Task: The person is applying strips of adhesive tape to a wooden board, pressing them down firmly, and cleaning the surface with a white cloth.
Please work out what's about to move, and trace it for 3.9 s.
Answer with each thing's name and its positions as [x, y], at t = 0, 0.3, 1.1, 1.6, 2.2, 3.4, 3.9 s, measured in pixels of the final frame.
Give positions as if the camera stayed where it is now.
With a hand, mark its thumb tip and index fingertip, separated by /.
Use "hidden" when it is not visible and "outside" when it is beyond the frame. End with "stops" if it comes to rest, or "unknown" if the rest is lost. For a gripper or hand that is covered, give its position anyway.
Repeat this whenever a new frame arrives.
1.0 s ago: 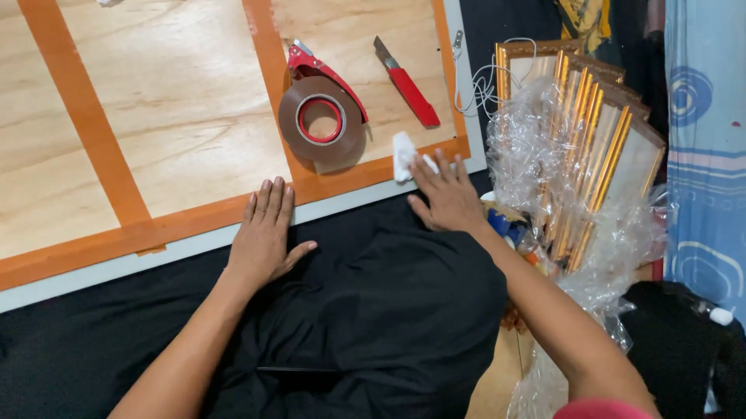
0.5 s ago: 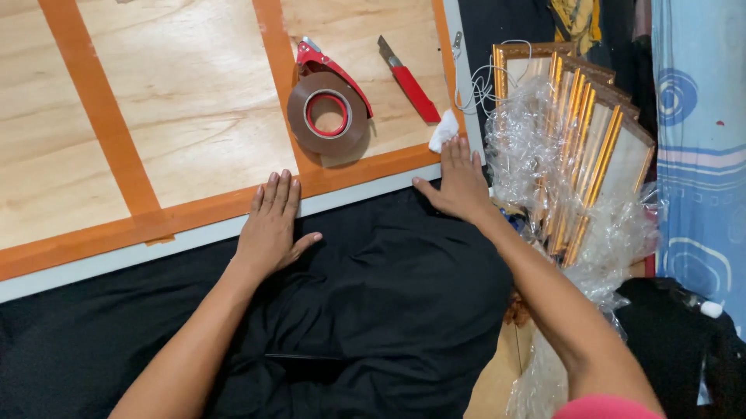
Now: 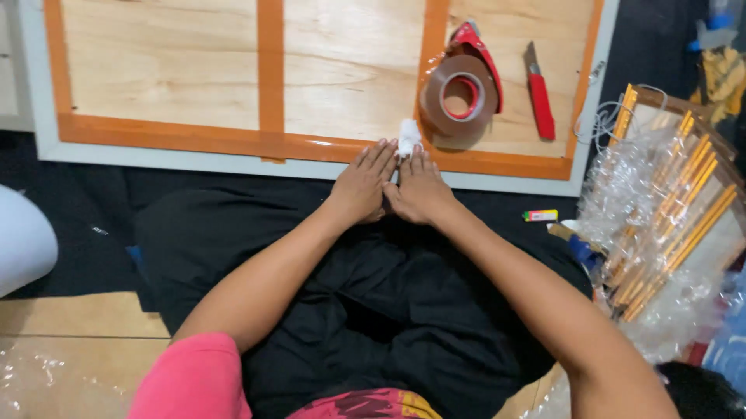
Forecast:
small folded white cloth: [408, 137] [431, 151] [273, 124] [201, 126] [107, 125] [484, 148] [500, 149]
left hand: [390, 206]/[397, 156] [289, 163]/[277, 116] [162, 168]/[66, 136] [158, 170]/[55, 138] [135, 165]/[35, 144] [164, 174]/[123, 166] [167, 165]/[70, 133]
right hand: [383, 183]/[409, 159] [395, 184]/[434, 163] [257, 174]/[281, 137] [194, 180]/[213, 138] [146, 174]/[135, 137] [456, 181]/[481, 159] [476, 189]/[494, 162]

